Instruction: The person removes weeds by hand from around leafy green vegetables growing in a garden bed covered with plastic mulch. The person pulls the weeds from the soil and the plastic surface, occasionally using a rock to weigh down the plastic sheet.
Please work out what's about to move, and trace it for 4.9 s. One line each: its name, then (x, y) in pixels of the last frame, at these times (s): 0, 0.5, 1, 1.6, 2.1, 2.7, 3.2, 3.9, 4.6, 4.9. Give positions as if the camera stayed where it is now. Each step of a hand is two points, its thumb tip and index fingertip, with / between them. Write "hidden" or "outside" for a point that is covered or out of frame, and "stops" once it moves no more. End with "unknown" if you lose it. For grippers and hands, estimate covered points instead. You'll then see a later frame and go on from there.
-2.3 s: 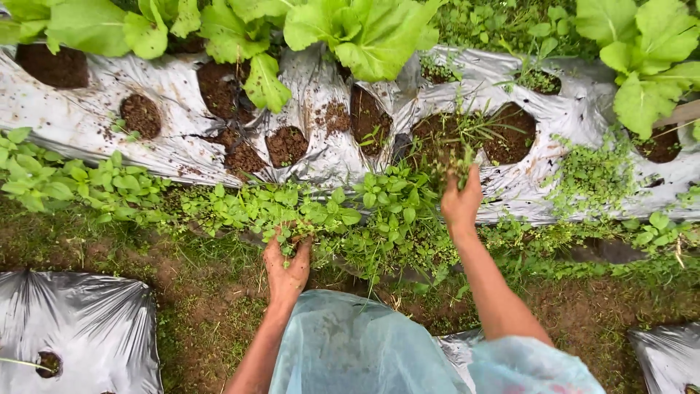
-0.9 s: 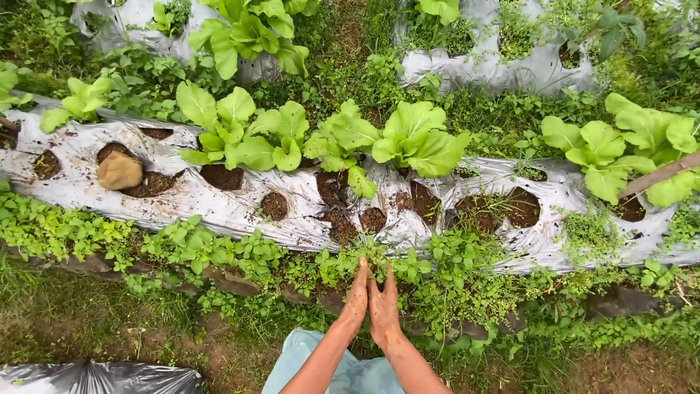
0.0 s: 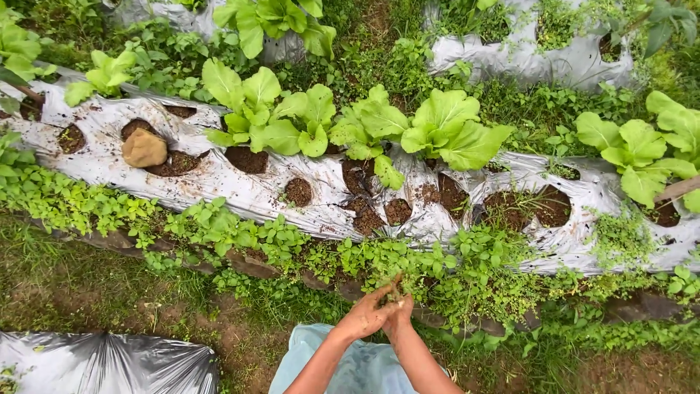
bunch of weeds with soil: (394, 291) (407, 102) hidden hidden hidden hidden hidden hidden hidden hidden
left hand: (401, 305)/(391, 290) (310, 291)/(314, 278) (308, 294)/(309, 282) (455, 278)/(463, 268) (548, 309)/(547, 289) (620, 271)/(591, 230) (617, 276)/(583, 231) (610, 269)/(582, 227) (622, 271)/(586, 227) (619, 271)/(586, 229)
right hand: (412, 292)/(401, 273) (440, 93)/(419, 96) (445, 254)/(441, 254) (532, 384)/(533, 378) outside/(631, 390) (688, 342)/(688, 332) (679, 267)/(676, 252) (647, 256)/(646, 253) (663, 248)/(660, 237) (639, 253)/(634, 250)

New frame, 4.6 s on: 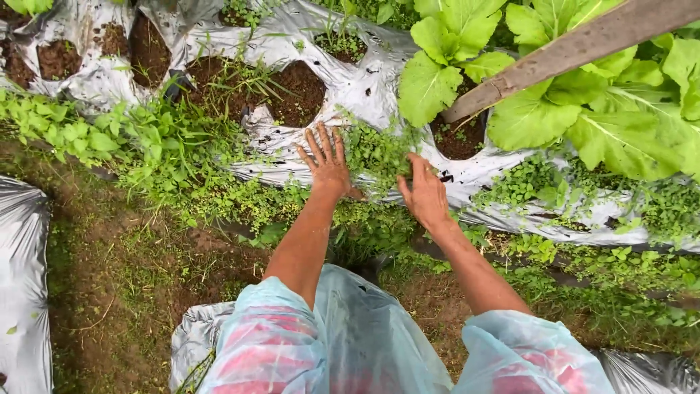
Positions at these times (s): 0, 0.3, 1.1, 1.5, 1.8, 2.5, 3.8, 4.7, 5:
clump of small-leaved weeds: (378, 152) (377, 152) (373, 150) (374, 156) (372, 151) (361, 147) (370, 152) stops
left hand: (362, 195)/(335, 131) (360, 194)/(337, 134) (361, 194)/(334, 132) (347, 183)/(337, 131) (360, 197)/(335, 133) (347, 181)/(336, 132) (343, 181)/(335, 130) (350, 180)/(335, 130) (340, 168)/(336, 128)
right hand: (401, 177)/(405, 161) (397, 179)/(390, 173) (393, 177)/(388, 166) (392, 188)/(387, 174) (391, 179)/(377, 167) (364, 167)/(364, 132) (377, 177)/(372, 147) (380, 175)/(369, 155) (379, 180)/(353, 151)

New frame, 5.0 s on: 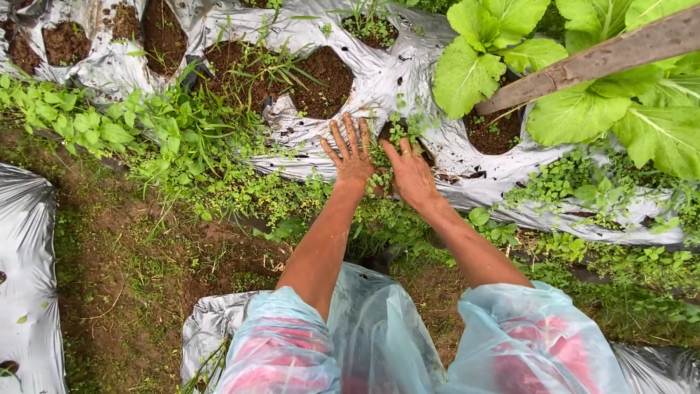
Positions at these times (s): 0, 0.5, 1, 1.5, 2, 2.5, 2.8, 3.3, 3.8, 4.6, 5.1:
clump of small-leaved weeds: (396, 146) (391, 140) (397, 145) (391, 144) (408, 137) (400, 148) (395, 148) (427, 129) (421, 158) (417, 141) (397, 150)
left hand: (367, 162)/(364, 120) (387, 179)/(362, 118) (396, 189)/(362, 120) (386, 182)/(366, 123) (396, 191)/(362, 121) (395, 190)/(362, 120) (387, 189)/(362, 121) (396, 191)/(362, 121) (392, 192)/(363, 120) (397, 190)/(362, 119) (391, 192)/(362, 120)
right hand: (407, 175)/(382, 144) (403, 165)/(390, 135) (412, 166)/(399, 134) (405, 159)/(385, 143) (416, 131)/(412, 122) (400, 175)/(399, 155) (398, 168)/(388, 160) (426, 142)/(430, 122) (431, 180)/(424, 163) (417, 162)/(417, 148) (406, 153)/(406, 160)

